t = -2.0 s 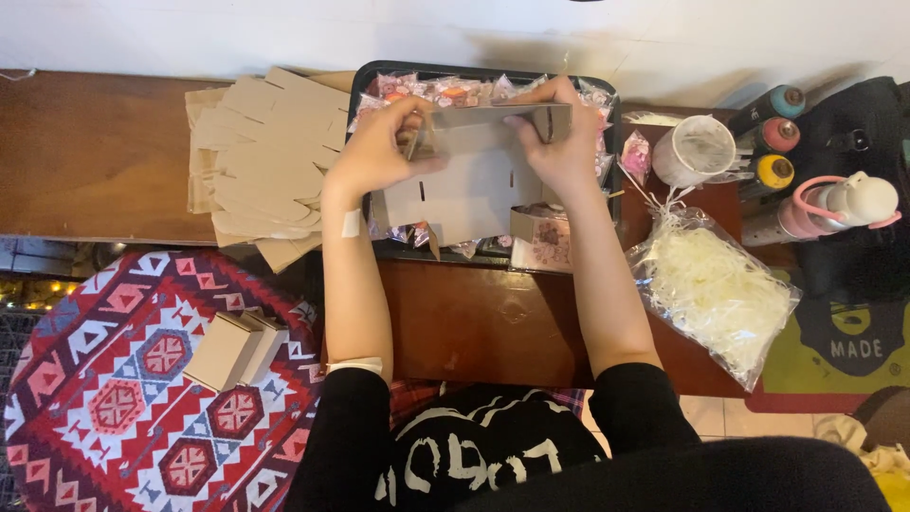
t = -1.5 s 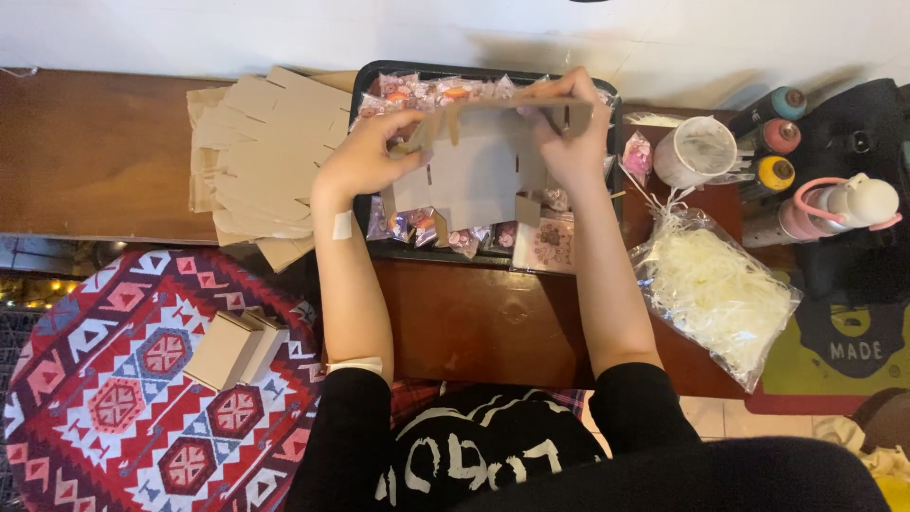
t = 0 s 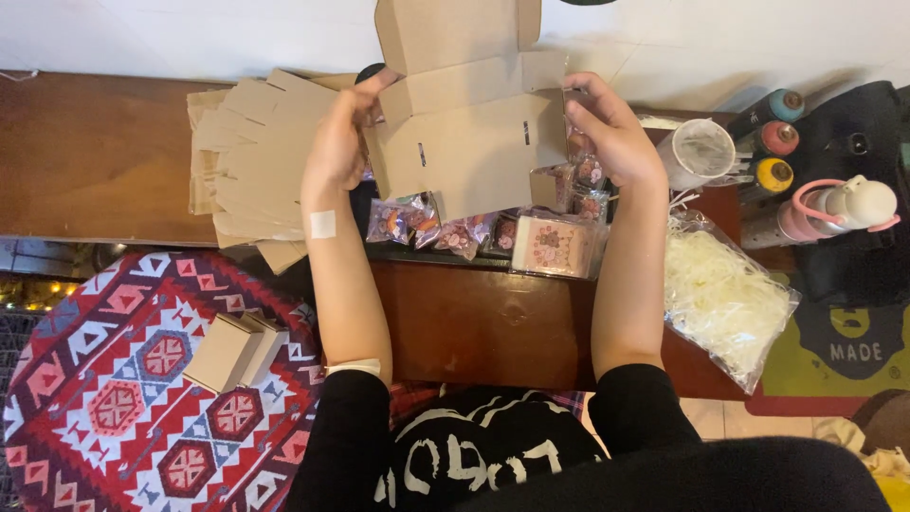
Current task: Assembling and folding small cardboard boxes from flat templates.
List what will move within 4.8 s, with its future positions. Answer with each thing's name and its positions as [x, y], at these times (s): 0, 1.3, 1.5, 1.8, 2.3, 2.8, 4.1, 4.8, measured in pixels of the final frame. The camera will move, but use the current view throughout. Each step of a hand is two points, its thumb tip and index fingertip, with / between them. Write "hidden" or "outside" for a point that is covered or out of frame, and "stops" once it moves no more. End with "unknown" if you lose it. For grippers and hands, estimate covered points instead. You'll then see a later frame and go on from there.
brown cardboard mailer box: [464, 117] [455, 114] [455, 112] [450, 109] [426, 78] [418, 74] [470, 84] [456, 133]
left hand: [362, 90]/[394, 73] [412, 130]/[408, 112] [410, 130]/[407, 125] [415, 124]/[407, 120] [366, 90]/[371, 72] [358, 85]/[361, 69] [412, 120]/[419, 112] [442, 198]/[445, 136]
right hand: [566, 108]/[562, 88] [577, 114]/[568, 114] [563, 106]/[558, 105] [544, 109]/[526, 86] [548, 109]/[560, 43] [525, 134]/[534, 74] [549, 101]/[568, 57] [528, 139]/[523, 105]

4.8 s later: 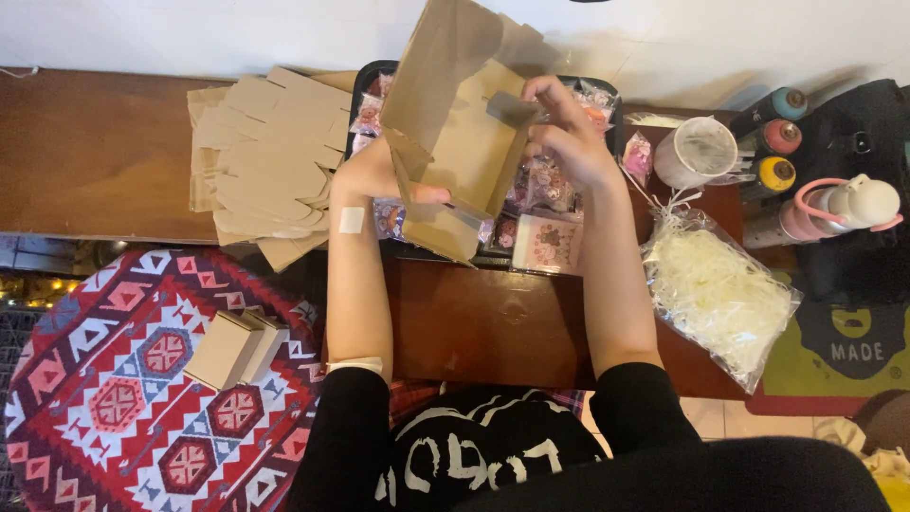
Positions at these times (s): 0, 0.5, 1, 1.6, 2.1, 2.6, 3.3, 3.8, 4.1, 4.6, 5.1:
brown cardboard mailer box: [458, 131] [445, 130] [443, 144] [460, 154] [447, 110] [437, 105] [474, 121] [495, 120] [482, 125] [469, 137] [483, 116]
left hand: [443, 196]/[447, 133] [432, 196]/[442, 136] [430, 211]/[441, 148] [438, 218]/[439, 73] [432, 150]/[429, 117] [416, 121]/[413, 88] [463, 182]/[459, 120] [497, 146]/[496, 126] [473, 159]/[470, 117] [451, 169]/[449, 134] [437, 190]/[348, 38]
right hand: [530, 136]/[525, 103] [522, 136]/[530, 92] [509, 136]/[498, 73] [511, 134]/[507, 61] [516, 134]/[535, 64] [514, 128]/[537, 50] [567, 94]/[570, 101] [585, 101]/[570, 102] [530, 98]/[545, 59] [502, 134]/[501, 92] [526, 105]/[523, 73]

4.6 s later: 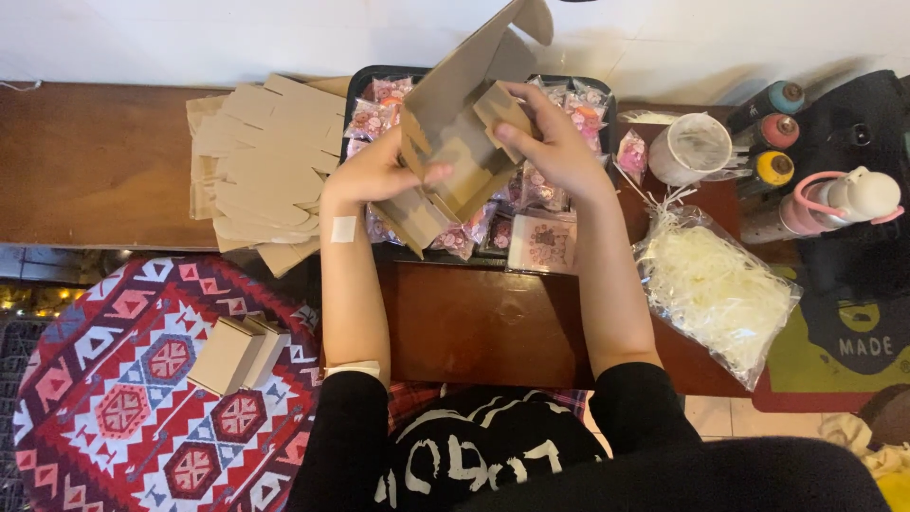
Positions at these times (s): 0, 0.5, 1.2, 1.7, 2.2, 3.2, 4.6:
brown cardboard mailer box: [462, 135] [476, 114] [464, 200] [461, 205] [459, 206] [465, 209] [458, 183]
left hand: [445, 168]/[443, 133] [428, 188]/[334, 38] [473, 166]/[474, 124] [473, 171]/[478, 128] [474, 176]/[470, 141] [467, 156]/[473, 149] [432, 159]/[422, 110]
right hand: [494, 131]/[493, 90] [519, 103]/[515, 71] [487, 170]/[484, 123] [499, 141]/[489, 129] [510, 159]/[487, 134] [495, 156]/[495, 137] [472, 154]/[458, 118]

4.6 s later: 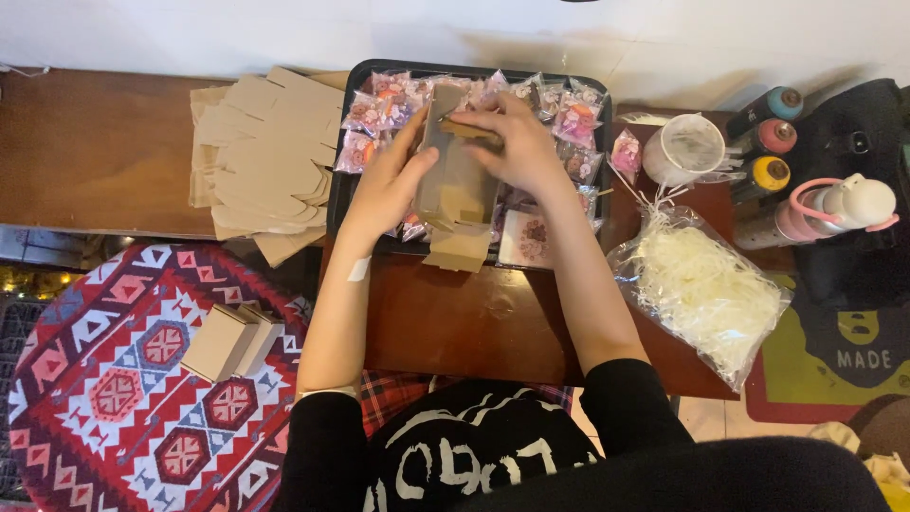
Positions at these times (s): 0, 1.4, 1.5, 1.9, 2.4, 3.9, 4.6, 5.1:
brown cardboard mailer box: [458, 178] [453, 173] [450, 170] [456, 171] [470, 184] [443, 182] [424, 153] [441, 180]
left hand: [433, 153]/[425, 104] [416, 140]/[421, 92] [397, 140]/[408, 96] [411, 141]/[425, 103] [467, 221]/[439, 133] [413, 225]/[418, 152] [401, 211]/[393, 153] [423, 226]/[428, 137]
right hand: [474, 150]/[461, 113] [473, 134]/[469, 121] [474, 135]/[469, 121] [470, 129]/[472, 116] [474, 134]/[477, 110] [489, 118]/[492, 95] [478, 117]/[471, 95] [484, 108]/[473, 123]

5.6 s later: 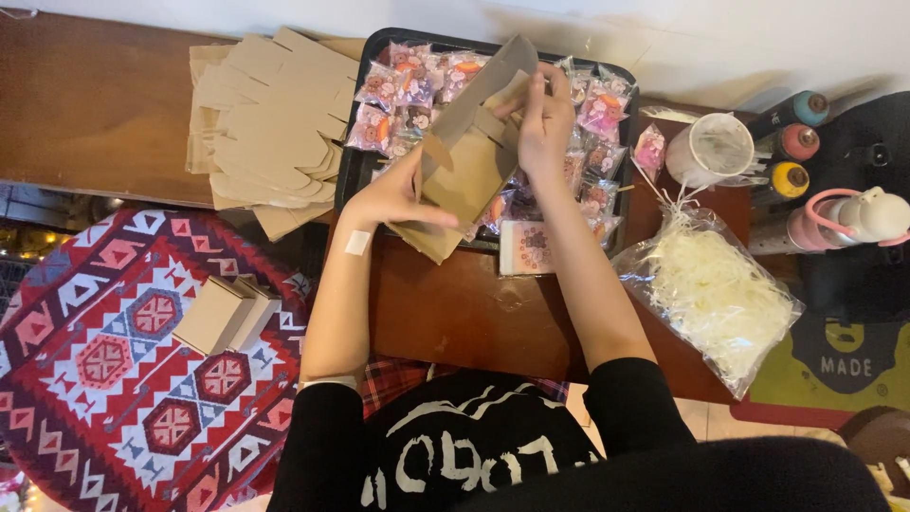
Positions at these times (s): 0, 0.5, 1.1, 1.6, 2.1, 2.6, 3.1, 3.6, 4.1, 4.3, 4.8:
brown cardboard mailer box: [464, 154] [462, 145] [458, 140] [467, 144] [490, 186] [461, 139] [436, 124] [444, 134] [471, 163] [471, 159] [461, 159]
left hand: [450, 224]/[456, 133] [459, 219]/[448, 136] [465, 215]/[459, 148] [467, 195]/[459, 138] [471, 221]/[478, 149] [449, 175]/[443, 161] [431, 170]/[424, 142] [439, 183]/[431, 151] [467, 244]/[433, 106] [462, 239]/[428, 98] [456, 224]/[434, 107]
right hand: [535, 75]/[502, 109] [542, 81]/[534, 96] [498, 93]/[524, 100] [516, 97]/[531, 74] [497, 135]/[480, 104] [534, 90]/[570, 29] [520, 80]/[528, 51] [527, 80]/[518, 75] [526, 93]/[509, 107] [528, 91]/[502, 122] [492, 106]/[495, 108]

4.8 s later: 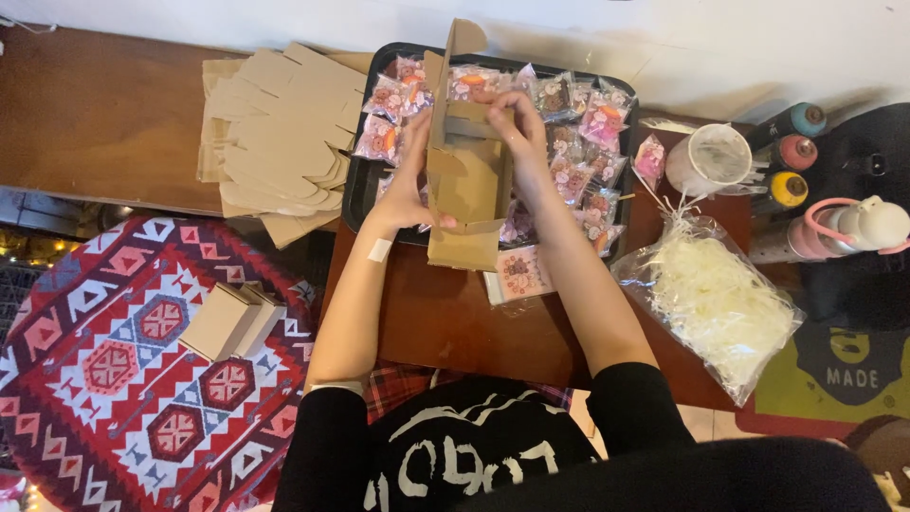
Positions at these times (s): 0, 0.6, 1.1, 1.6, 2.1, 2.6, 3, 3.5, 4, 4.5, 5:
brown cardboard mailer box: [465, 164] [467, 178] [464, 183] [462, 185] [465, 180] [463, 180] [460, 177] [459, 177] [460, 177] [463, 160] [467, 131]
left hand: [460, 228]/[438, 112] [452, 236]/[459, 126] [453, 214]/[458, 129] [450, 208]/[464, 130] [454, 213]/[464, 128] [450, 208]/[466, 129] [450, 209]/[462, 121] [453, 212]/[465, 124] [452, 214]/[466, 125] [437, 189]/[438, 129] [426, 165]/[428, 122]
right hand: [495, 111]/[499, 113] [482, 169]/[473, 123] [487, 162]/[472, 117] [479, 160]/[463, 140] [486, 165]/[470, 134] [474, 171]/[471, 148] [475, 165]/[481, 145] [481, 172]/[483, 153] [472, 168]/[476, 146] [513, 133]/[497, 107] [526, 99]/[513, 72]

